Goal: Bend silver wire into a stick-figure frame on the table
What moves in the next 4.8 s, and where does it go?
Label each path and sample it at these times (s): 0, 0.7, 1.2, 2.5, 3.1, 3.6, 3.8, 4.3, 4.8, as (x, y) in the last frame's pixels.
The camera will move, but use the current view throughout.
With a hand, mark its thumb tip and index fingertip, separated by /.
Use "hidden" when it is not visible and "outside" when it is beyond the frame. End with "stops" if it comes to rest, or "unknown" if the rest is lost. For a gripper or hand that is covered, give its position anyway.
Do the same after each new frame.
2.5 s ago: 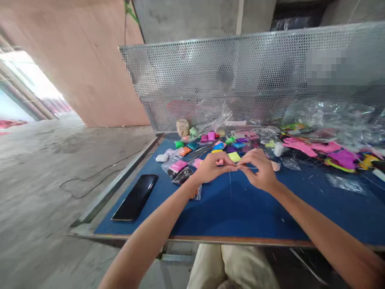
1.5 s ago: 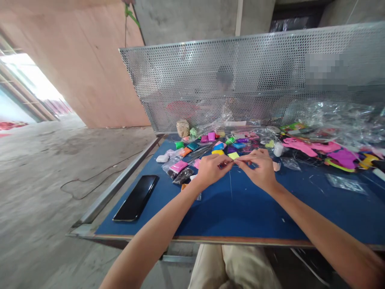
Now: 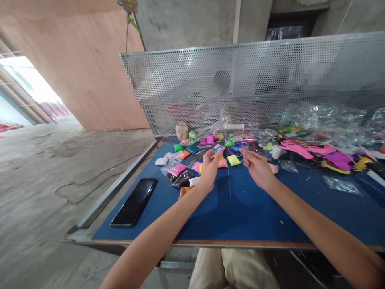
looped silver wire: (233, 150) (239, 164) (238, 176) (241, 173) (250, 171) (250, 175) (249, 173) (246, 169) (243, 163)
left hand: (220, 151)/(218, 150) (224, 152)/(228, 154) (230, 156)/(233, 163) (240, 168)/(243, 172) (243, 171)/(240, 175) (244, 174)/(239, 180) (243, 172)/(240, 180) (240, 168)/(235, 174) (240, 168)/(237, 172)
right hand: (243, 154)/(241, 150) (241, 158)/(234, 159) (236, 169)/(230, 166) (245, 164)/(237, 164) (245, 171)/(239, 156) (245, 173)/(239, 162) (244, 173)/(239, 158) (242, 166)/(237, 165) (241, 164)/(238, 162)

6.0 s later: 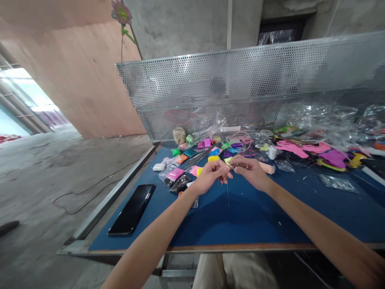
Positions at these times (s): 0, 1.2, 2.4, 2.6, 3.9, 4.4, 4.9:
looped silver wire: (235, 165) (233, 170) (231, 167) (233, 172) (235, 172) (238, 176) (241, 172)
left hand: (230, 168)/(228, 173) (233, 173)/(231, 178) (230, 168)/(229, 173) (233, 174)/(231, 178) (233, 175)/(232, 179) (235, 181)/(234, 186) (236, 177)/(234, 181)
right hand: (235, 170)/(231, 164) (234, 170)/(229, 167) (238, 167)/(231, 166) (236, 171)/(234, 171) (236, 171)/(228, 167) (236, 178)/(226, 173) (234, 173)/(235, 169)

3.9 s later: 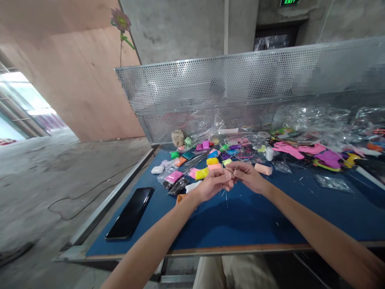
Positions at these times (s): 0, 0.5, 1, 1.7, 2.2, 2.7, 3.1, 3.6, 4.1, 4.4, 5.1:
looped silver wire: (233, 174) (236, 178) (239, 174) (232, 164) (238, 169) (235, 172) (233, 171) (235, 170) (235, 169) (234, 175) (231, 167)
right hand: (234, 172)/(226, 169) (234, 180)/(224, 175) (232, 175)/(233, 171) (232, 169)/(229, 168) (234, 173)/(233, 174) (233, 170)/(239, 174) (235, 170)/(235, 172) (235, 169)/(238, 174) (235, 169)/(230, 165) (234, 173)/(231, 171) (231, 166)/(232, 168)

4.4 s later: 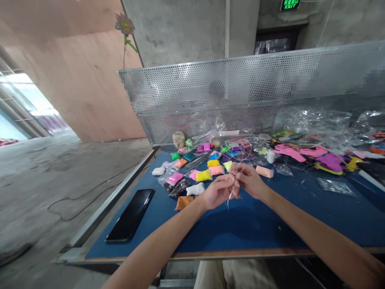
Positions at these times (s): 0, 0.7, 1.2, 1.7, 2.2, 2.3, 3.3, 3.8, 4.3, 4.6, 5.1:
looped silver wire: (235, 177) (232, 169) (232, 171) (231, 172) (234, 175) (234, 175) (236, 180) (234, 171) (241, 176) (241, 178) (244, 176)
left hand: (234, 180)/(237, 187) (230, 174)/(232, 178) (227, 172)/(231, 180) (234, 178)/(234, 184) (231, 181)/(233, 190) (232, 180)/(234, 189) (231, 183)/(235, 190) (233, 175)/(235, 181) (232, 186)/(233, 196) (231, 188)/(232, 198) (231, 195)/(229, 205)
right hand: (236, 175)/(232, 173) (232, 168)/(233, 170) (234, 171)/(229, 171) (232, 171)/(236, 175) (235, 176)/(232, 178) (235, 175)/(233, 178) (238, 180)/(235, 182) (234, 171)/(235, 172) (237, 185)/(235, 185) (238, 189)/(236, 186) (232, 193)/(234, 192)

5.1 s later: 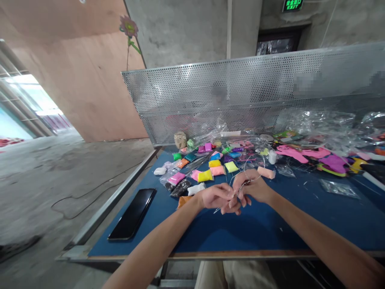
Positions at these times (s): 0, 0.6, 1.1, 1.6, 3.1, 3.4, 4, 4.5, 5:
looped silver wire: (245, 177) (244, 176) (233, 168) (232, 168) (230, 166) (218, 162) (214, 160) (215, 161) (219, 162)
straight silver wire piece: (230, 203) (230, 203) (230, 203) (230, 203) (230, 203) (230, 203) (231, 197) (231, 192) (242, 182)
left hand: (233, 195)/(231, 206) (231, 191)/(231, 202) (230, 170)/(231, 178) (229, 174)/(228, 175) (226, 172)/(229, 174) (214, 160)/(216, 164) (211, 157)/(215, 160) (213, 159)/(216, 161) (217, 162)/(217, 163)
right hand: (233, 193)/(235, 192) (233, 187)/(235, 187) (236, 166)/(233, 166) (240, 163)/(234, 166) (237, 165)/(233, 165) (239, 166)/(236, 162) (222, 196)/(219, 196) (225, 197)/(227, 197) (226, 185)/(224, 188)

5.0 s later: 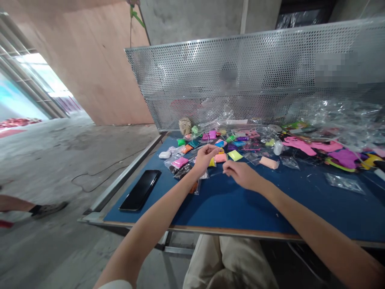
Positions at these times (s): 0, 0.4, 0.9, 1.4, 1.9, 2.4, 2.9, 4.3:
looped silver wire: (221, 149) (225, 150) (229, 154) (229, 156) (230, 159) (231, 159) (233, 160) (230, 159)
straight silver wire piece: (241, 164) (237, 152) (235, 153) (235, 154) (235, 154) (235, 154) (237, 155) (239, 153)
left hand: (219, 149)/(219, 150) (224, 152)/(224, 149) (228, 154)/(229, 155) (231, 156)/(231, 157) (231, 153)/(234, 161) (232, 154)/(230, 164) (238, 162)/(234, 163) (232, 160)/(231, 159)
right hand: (226, 171)/(224, 174) (239, 153)/(234, 152) (237, 155)/(231, 151) (237, 155)/(233, 155) (238, 156)/(236, 157) (236, 157)/(234, 159) (237, 156)/(236, 160) (244, 153)/(243, 154)

